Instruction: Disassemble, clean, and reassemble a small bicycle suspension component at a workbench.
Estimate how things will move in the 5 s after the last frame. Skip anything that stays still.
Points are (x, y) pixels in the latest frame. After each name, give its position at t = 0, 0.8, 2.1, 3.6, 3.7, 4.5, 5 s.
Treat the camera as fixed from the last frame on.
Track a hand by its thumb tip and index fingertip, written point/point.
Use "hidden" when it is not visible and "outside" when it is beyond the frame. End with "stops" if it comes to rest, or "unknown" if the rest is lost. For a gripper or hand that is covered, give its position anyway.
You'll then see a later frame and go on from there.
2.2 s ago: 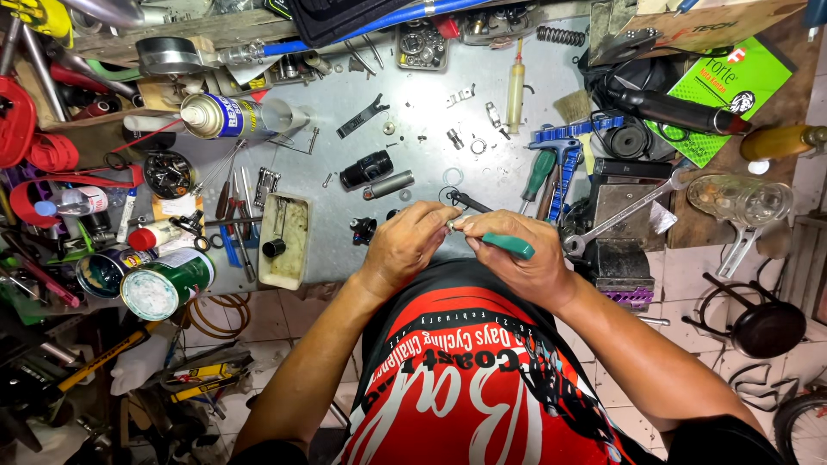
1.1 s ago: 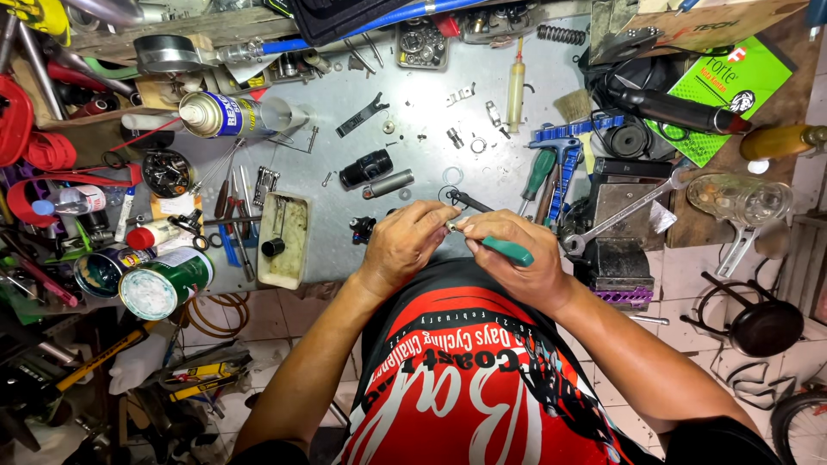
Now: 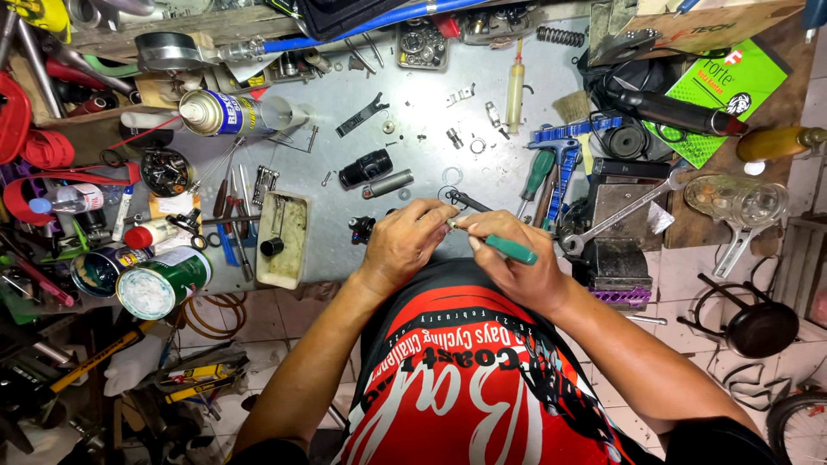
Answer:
small green-handled pick screwdriver: (501, 245) (515, 239) (513, 237) (506, 247) (499, 250) (504, 242) (527, 232)
right hand: (468, 235)/(467, 232) (474, 235)/(477, 232) (472, 237)/(474, 233) (468, 239)/(470, 234) (464, 239)/(466, 236) (472, 234)/(470, 233) (483, 231)/(485, 227)

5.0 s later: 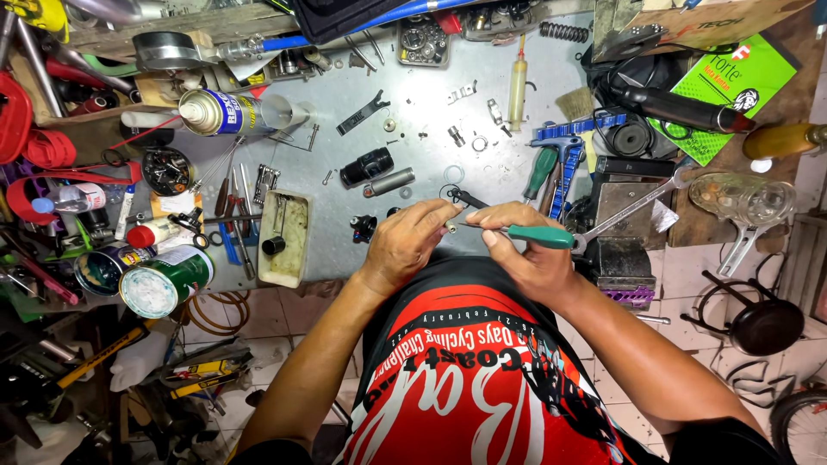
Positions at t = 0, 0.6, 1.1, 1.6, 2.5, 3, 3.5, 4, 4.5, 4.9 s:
small green-handled pick screwdriver: (527, 234) (491, 256) (501, 247) (513, 214) (479, 222) (473, 191) (479, 188) (492, 191) (499, 221) (467, 240)
small brass-coloured damper shaft: (450, 227) (452, 225) (452, 229) (452, 230) (457, 235) (455, 229) (451, 227) (449, 227) (438, 221) (422, 222)
left hand: (451, 226)/(461, 208) (453, 226)/(462, 208) (453, 228)/(462, 212) (453, 230)/(463, 213) (460, 234)/(467, 216) (458, 229)/(462, 212) (453, 225)/(458, 209) (452, 226)/(454, 211) (441, 221)/(444, 210) (424, 225)/(431, 215)
right hand: (483, 232)/(485, 228) (464, 242)/(463, 239) (471, 237)/(469, 238) (481, 217)/(473, 213) (454, 210)/(453, 207) (472, 208)/(481, 210) (476, 207)/(485, 205) (489, 201)/(487, 194) (497, 221)/(483, 212) (476, 248)/(466, 241)

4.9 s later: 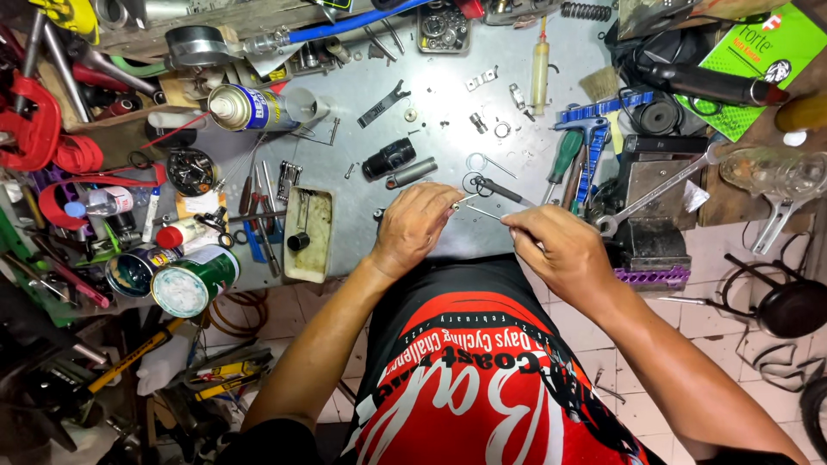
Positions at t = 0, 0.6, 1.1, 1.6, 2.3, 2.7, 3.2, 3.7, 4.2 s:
small green-handled pick screwdriver: (503, 221) (467, 241) (459, 244) (450, 235) (461, 234) (455, 232) (456, 232) (470, 235) (470, 235)
small brass-coloured damper shaft: (455, 205) (427, 225) (422, 233) (424, 231) (433, 229) stops
left hand: (457, 208)/(463, 198) (423, 224)/(429, 217) (419, 236)/(425, 228) (422, 235)/(418, 232) (433, 233)/(431, 229) stops
right hand: (512, 229)/(501, 222) (469, 242)/(468, 242) (447, 240)/(453, 239) (442, 234)/(447, 236) (452, 235)/(451, 226) (445, 233)/(444, 226) (446, 234)/(447, 222) (463, 233)/(465, 235) (463, 238)/(464, 230)

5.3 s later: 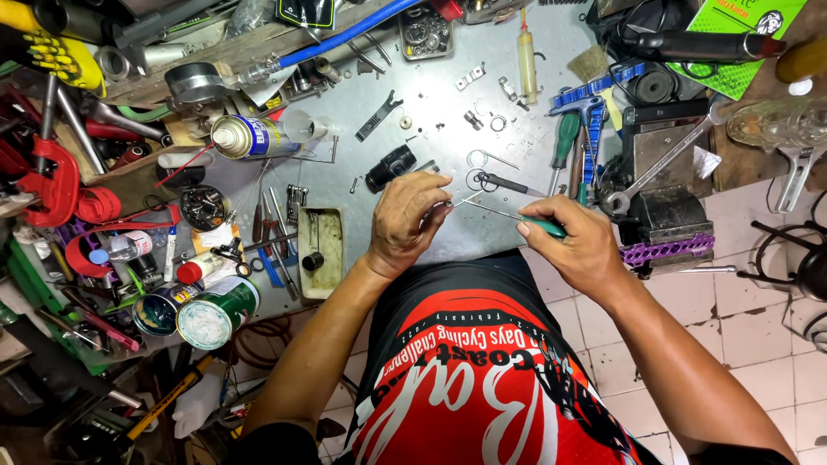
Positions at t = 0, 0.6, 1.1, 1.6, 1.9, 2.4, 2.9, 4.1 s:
small green-handled pick screwdriver: (530, 222) (514, 226) (483, 229) (504, 231) (539, 184) (527, 159) hidden (533, 177)
small brass-coloured damper shaft: (439, 207) (448, 213) (460, 226) (419, 231) (406, 231) (446, 230) (454, 230) (493, 239)
thin steel needle rod: (503, 161) (503, 161) (503, 161) (503, 161) (503, 161) (503, 161) (503, 158) (502, 237)
left hand: (453, 203)/(451, 197) (453, 213)/(452, 208) (461, 228)/(461, 220) (422, 233)/(423, 226) (401, 220)/(403, 213) (439, 224)/(434, 213) (458, 235)/(450, 223) (495, 236)/(497, 231)
right hand: (524, 223)/(524, 210) (507, 226)/(509, 219) (472, 230)/(475, 221) (503, 231)/(503, 223) (541, 192)/(541, 182) (524, 169)/(529, 160) (527, 162)/(526, 155) (502, 238)/(500, 232)

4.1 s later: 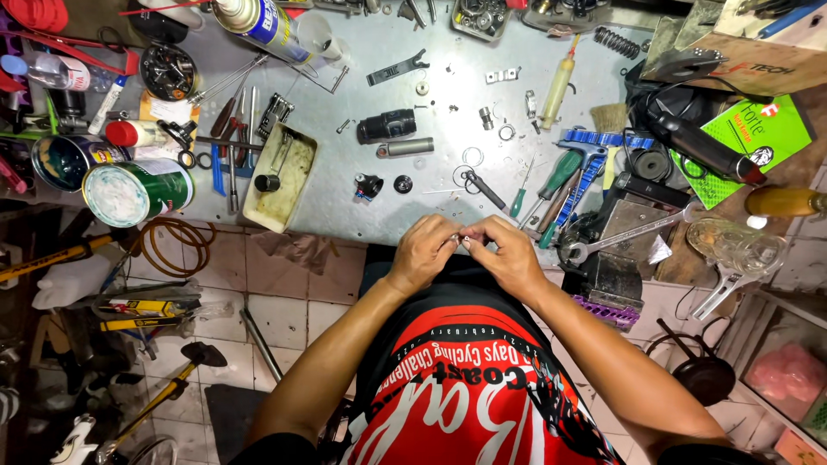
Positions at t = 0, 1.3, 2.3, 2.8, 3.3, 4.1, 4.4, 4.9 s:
thin steel needle rod: (470, 238) (470, 234) (479, 229) (468, 252) (463, 255) (469, 240) (471, 244) (473, 237)
left hand: (460, 236)/(464, 232) (465, 232)/(473, 214) (471, 237)/(482, 219) (455, 246)/(453, 248) (455, 255)/(453, 251) (449, 247)/(451, 238) (463, 245)/(467, 238) (463, 244)/(465, 232)
right hand: (466, 240)/(467, 234) (481, 239)/(481, 233) (498, 226)/(496, 219) (481, 249)/(480, 246) (475, 254)/(473, 255) (493, 234)/(492, 231) (488, 230)/(488, 236) (499, 219)/(494, 227)

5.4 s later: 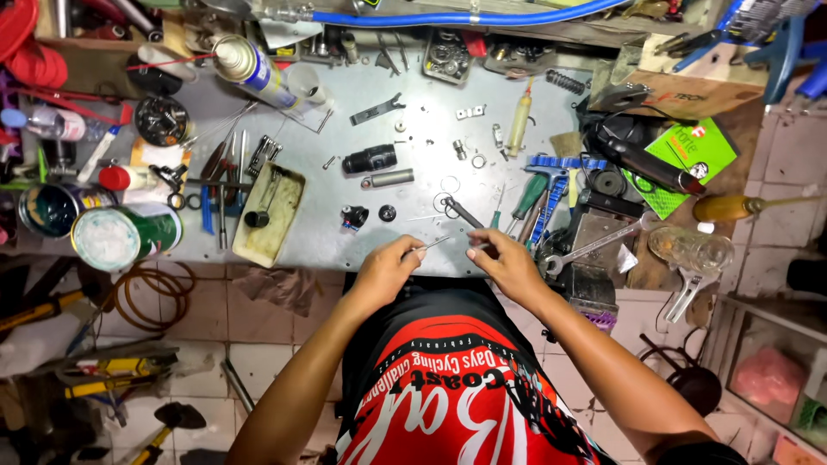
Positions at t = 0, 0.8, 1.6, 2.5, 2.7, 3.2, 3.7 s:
small brass-coloured damper shaft: (417, 249) (391, 251) (394, 251) (395, 267) (399, 262) (392, 286) (392, 286)
thin steel needle rod: (438, 242) (404, 252) (406, 249) (410, 266) (413, 261) (415, 281) (415, 281)
left hand: (420, 255)/(423, 247) (392, 253)/(395, 250) (393, 250)/(396, 244) (393, 272)/(397, 261) (399, 263)/(402, 254) (380, 284)/(382, 266) (332, 332)/(330, 321)
right hand: (470, 255)/(471, 235) (425, 366)/(426, 365) (390, 329)/(389, 319) (449, 322)/(456, 311) (479, 318)/(507, 306) (596, 366)/(581, 371) (547, 364)/(531, 359)

